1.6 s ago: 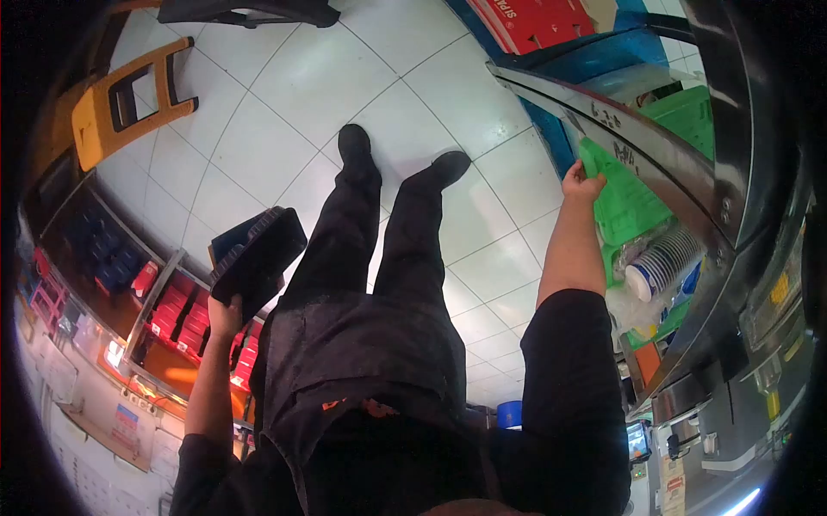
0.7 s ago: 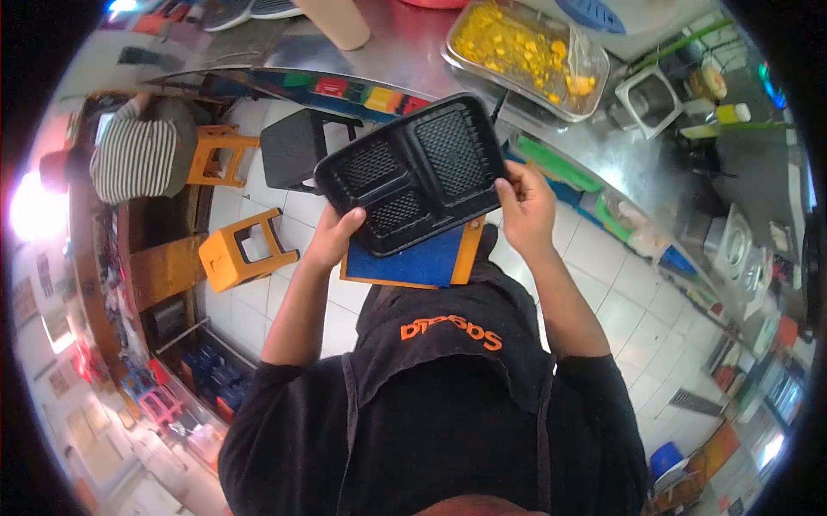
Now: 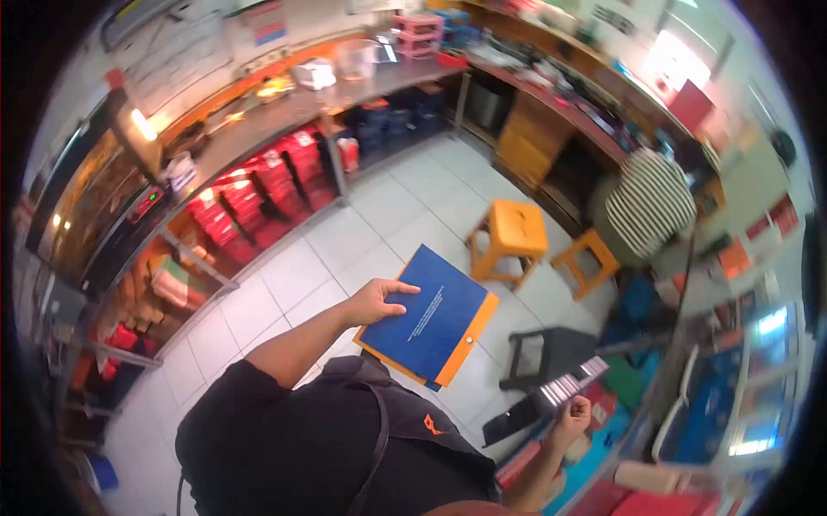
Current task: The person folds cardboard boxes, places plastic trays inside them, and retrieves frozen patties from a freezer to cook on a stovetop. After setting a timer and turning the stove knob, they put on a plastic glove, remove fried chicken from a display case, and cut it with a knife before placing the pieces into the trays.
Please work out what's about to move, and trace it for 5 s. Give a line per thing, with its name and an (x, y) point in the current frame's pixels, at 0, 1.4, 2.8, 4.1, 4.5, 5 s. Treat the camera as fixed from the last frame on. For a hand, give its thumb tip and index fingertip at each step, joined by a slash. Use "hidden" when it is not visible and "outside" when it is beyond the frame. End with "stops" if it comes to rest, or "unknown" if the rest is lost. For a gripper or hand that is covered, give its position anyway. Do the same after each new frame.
black plastic compartment tray: hidden hidden (347, 66) (326, 71) stops
black plastic compartment tray: (549, 397) (365, 65) (359, 58) (376, 79) stops
blue and orange cardboard box: (428, 316) (289, 110) (301, 82) (280, 96) (287, 54) (283, 48)
left hand: (404, 307)/(420, 288) (283, 114)/(272, 114) (335, 76)/(332, 77) (294, 106)/(289, 109) (279, 79)/(281, 77) (273, 74)/(273, 74)
right hand: (567, 397)/(571, 399) (367, 49)/(366, 47) (359, 51)/(356, 48) (367, 81)/(368, 81) (306, 63)/(300, 58) (297, 50)/(293, 48)

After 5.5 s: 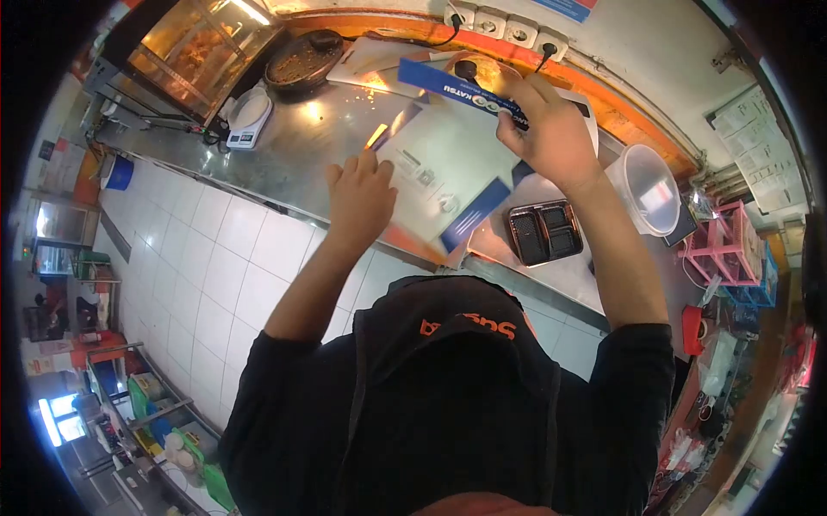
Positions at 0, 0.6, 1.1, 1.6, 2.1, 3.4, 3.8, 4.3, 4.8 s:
black plastic compartment tray: (545, 232) (545, 232) (545, 232) (545, 232) (550, 231) (566, 253) (591, 263) (551, 251) (553, 253)
blue and orange cardboard box: (452, 155) (451, 144) (409, 160) (417, 169) (461, 197) (555, 225) (552, 228) (562, 229) (559, 229)
left hand: (397, 192)/(389, 175) (354, 139)/(356, 118) (379, 97)/(378, 56) (395, 199)/(366, 161) (414, 248)/(397, 193) (508, 252)/(521, 221) (519, 250)/(516, 221) (518, 253)/(520, 222) (511, 237)/(503, 222)
right hand: (501, 120)/(507, 83) (562, 92)/(566, 58) (464, 176)/(458, 178) (453, 233)/(442, 224) (539, 234)/(548, 223) (573, 261)/(565, 258) (585, 262)/(583, 248) (550, 247)/(552, 238) (557, 249)/(561, 241)

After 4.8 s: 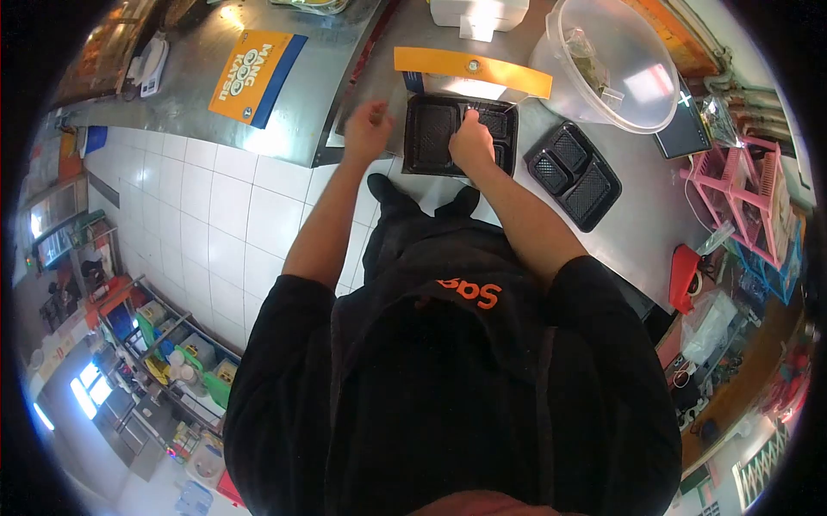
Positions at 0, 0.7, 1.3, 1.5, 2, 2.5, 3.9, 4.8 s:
black plastic compartment tray: (459, 135) (469, 143) (533, 164) stops
black plastic compartment tray: (574, 175) (574, 176) (630, 229) (634, 237) stops
blue and orange cardboard box: (465, 103) (475, 105) (569, 140) stops
blue and orange cardboard box: (257, 77) (257, 77) (257, 77) (255, 72) (267, 73) (319, 112) (240, 62) (207, 65)
left hand: (390, 118)/(381, 100) (476, 172)/(483, 139) (459, 133)/(450, 127) (279, 76)/(257, 69) (258, 94)/(240, 85) (308, 152)/(283, 112) (147, 124)/(139, 114) (118, 164)/(105, 181)
right hand: (460, 131)/(471, 120) (567, 181)/(591, 176) (638, 240)/(650, 238) (637, 234)/(652, 231) (468, 140)/(471, 120) (327, 126)/(329, 123) (235, 58)/(242, 28) outside

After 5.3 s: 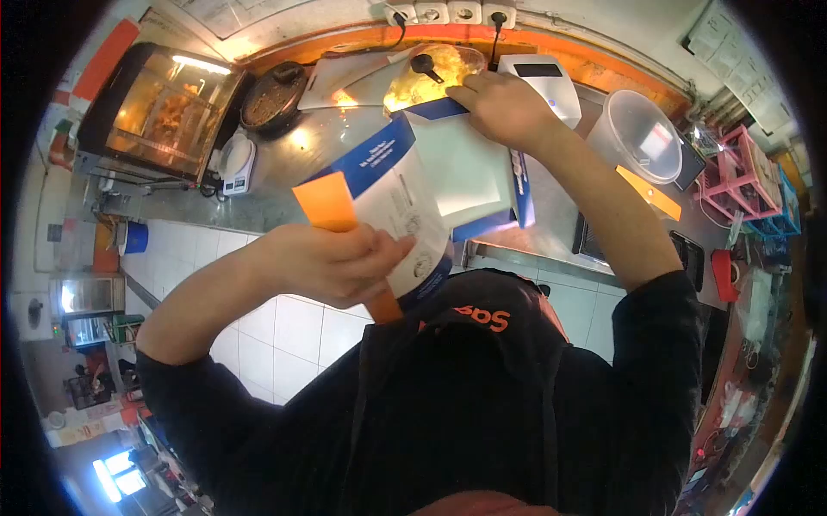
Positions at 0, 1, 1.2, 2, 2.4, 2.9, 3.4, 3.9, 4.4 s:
black plastic compartment tray: (690, 262) (690, 262) (690, 262) (681, 261) (720, 267) (568, 230) (542, 220) stops
blue and orange cardboard box: (420, 193) (503, 201) (544, 205) (598, 193) (571, 198) (586, 184) (544, 192) (545, 187) (553, 183)
left hand: (372, 247)/(373, 244) (471, 199)/(453, 176) (488, 208)/(489, 166) (552, 234)/(555, 170) (517, 226)/(528, 177) (533, 224)/(536, 169) (499, 212)/(491, 186) (508, 217)/(507, 207) (350, 377)/(349, 371)
right hand: (477, 98)/(452, 74) (559, 229)/(565, 201) (600, 228)/(605, 198) (684, 265)/(685, 263) (717, 270)/(716, 266) (578, 225)/(572, 221) (546, 218)/(540, 214) (538, 214)/(537, 213) (523, 219)/(532, 208)

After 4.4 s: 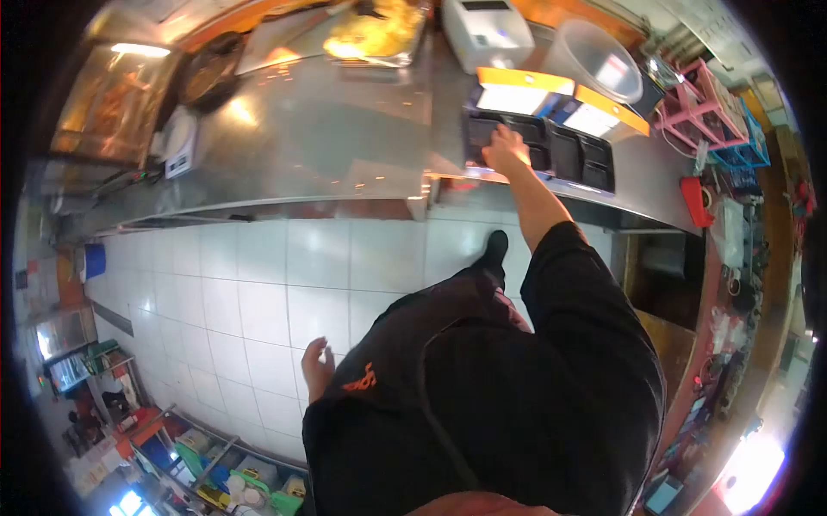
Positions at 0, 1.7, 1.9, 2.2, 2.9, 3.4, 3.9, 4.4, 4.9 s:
left hand: (326, 344)/(323, 338) (125, 360)/(127, 361) (126, 353)/(128, 355) (118, 343)/(121, 345) (87, 306)/(88, 306) (86, 298)/(87, 298) stops
right hand: (487, 147)/(494, 136) (141, 264)/(144, 259) (113, 269)/(114, 265) (84, 279)/(84, 277) (56, 211)/(56, 209) (53, 199)/(53, 196) (53, 196)/(53, 194) (52, 199)/(52, 196) (58, 202)/(58, 198)

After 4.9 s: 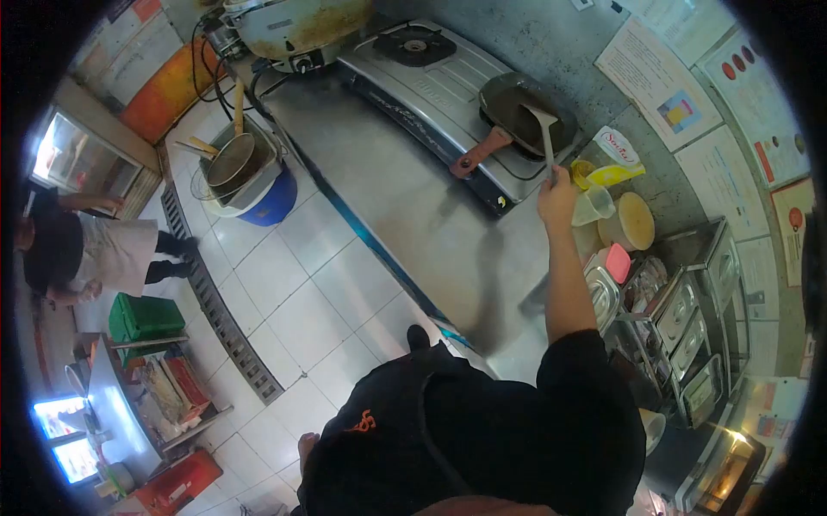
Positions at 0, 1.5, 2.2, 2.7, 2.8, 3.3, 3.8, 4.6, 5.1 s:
left hand: (318, 430)/(315, 435) outside outside outside outside outside outside outside outside
right hand: (547, 174)/(556, 164) (181, 490)/(179, 489) outside outside outside outside outside unknown

